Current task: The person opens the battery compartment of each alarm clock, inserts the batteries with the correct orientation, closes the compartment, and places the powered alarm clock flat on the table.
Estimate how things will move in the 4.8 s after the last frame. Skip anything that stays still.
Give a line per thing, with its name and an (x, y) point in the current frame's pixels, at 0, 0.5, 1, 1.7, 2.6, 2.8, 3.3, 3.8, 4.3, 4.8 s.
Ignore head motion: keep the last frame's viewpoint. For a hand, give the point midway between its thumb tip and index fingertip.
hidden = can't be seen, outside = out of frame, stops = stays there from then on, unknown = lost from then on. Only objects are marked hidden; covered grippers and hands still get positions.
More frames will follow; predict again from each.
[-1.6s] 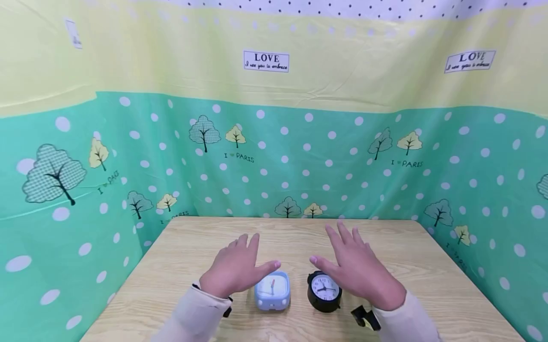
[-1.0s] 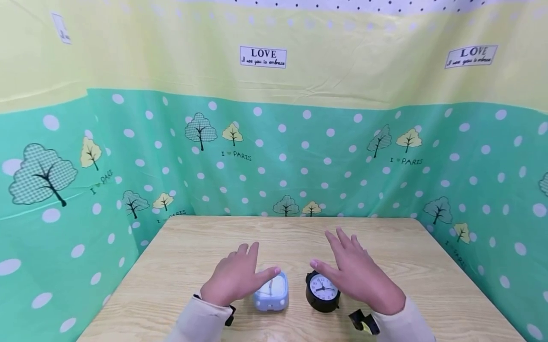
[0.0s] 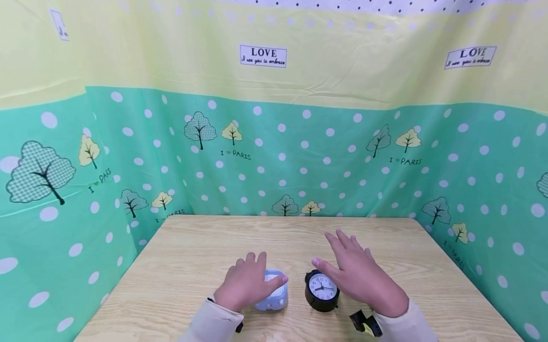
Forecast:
light blue square alarm clock: (272, 292) (272, 292) (272, 292) (272, 292) (275, 289) (276, 289) (276, 286) (276, 284) stops
left hand: (271, 269) (272, 276) (275, 280) (277, 284) (273, 283) (273, 281) (272, 280) (272, 279) stops
right hand: (317, 247) (316, 250) (313, 261) (304, 276) stops

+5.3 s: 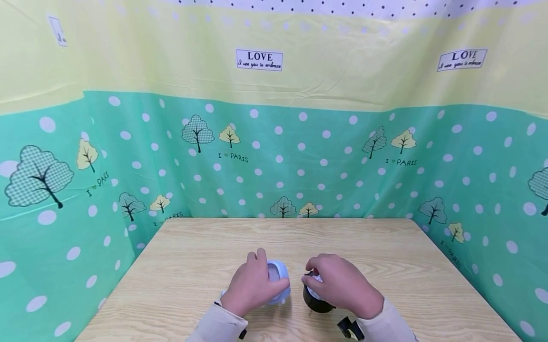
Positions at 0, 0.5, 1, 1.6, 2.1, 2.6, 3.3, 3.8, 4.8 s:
light blue square alarm clock: (277, 281) (278, 281) (279, 280) (280, 279) (278, 283) (279, 286) (279, 290) stops
left hand: (272, 274) (275, 270) (275, 273) (275, 275) (272, 280) (273, 284) (271, 288) (270, 291) (271, 294)

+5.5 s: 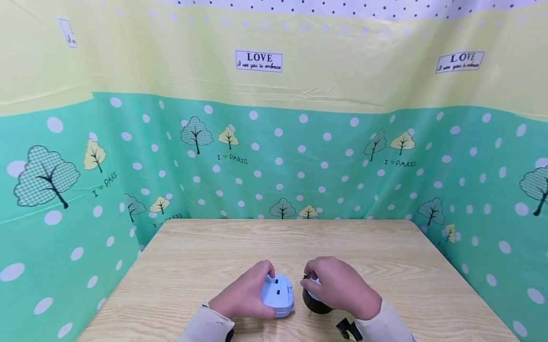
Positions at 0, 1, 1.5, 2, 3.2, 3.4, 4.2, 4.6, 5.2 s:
right hand: (300, 284) (297, 292) (295, 295) (290, 292) (285, 296) stops

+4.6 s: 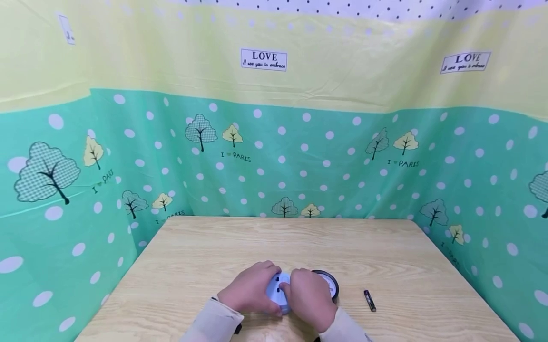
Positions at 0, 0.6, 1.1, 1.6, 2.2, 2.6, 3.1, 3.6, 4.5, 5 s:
light blue battery cover: hidden hidden hidden hidden hidden hidden (287, 291) (286, 290) (291, 289) (298, 294)
right hand: (284, 291) (284, 291) (283, 292) (283, 292) (283, 292) (284, 292) (285, 290) (285, 289) (290, 287) (298, 292)

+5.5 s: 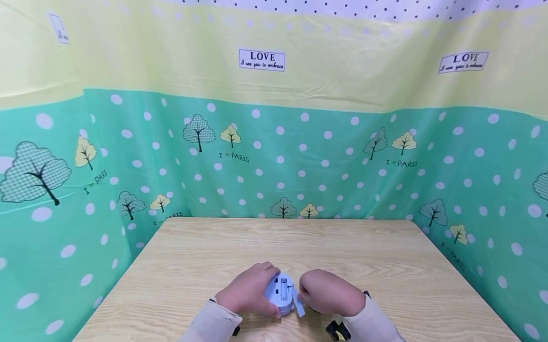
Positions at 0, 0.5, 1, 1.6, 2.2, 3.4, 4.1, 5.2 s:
light blue battery cover: (298, 304) (300, 311) (301, 316) (300, 321) (298, 324) (297, 329) stops
left hand: (277, 298) (277, 297) (277, 297) (278, 296) (271, 295) (265, 298) stops
right hand: (299, 304) (302, 308) (302, 312) (301, 320) (300, 323) (299, 330) (304, 333) (304, 333)

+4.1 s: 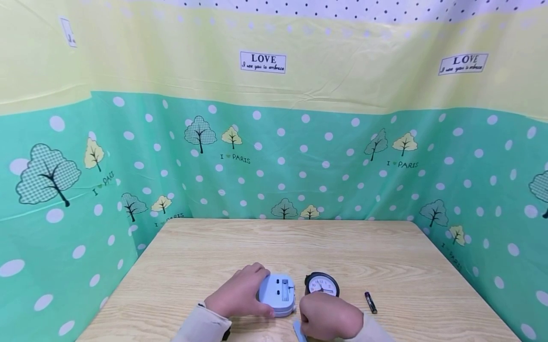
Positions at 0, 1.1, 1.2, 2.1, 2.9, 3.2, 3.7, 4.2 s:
right hand: (307, 334) (306, 334) (306, 334) (294, 314) (285, 295) stops

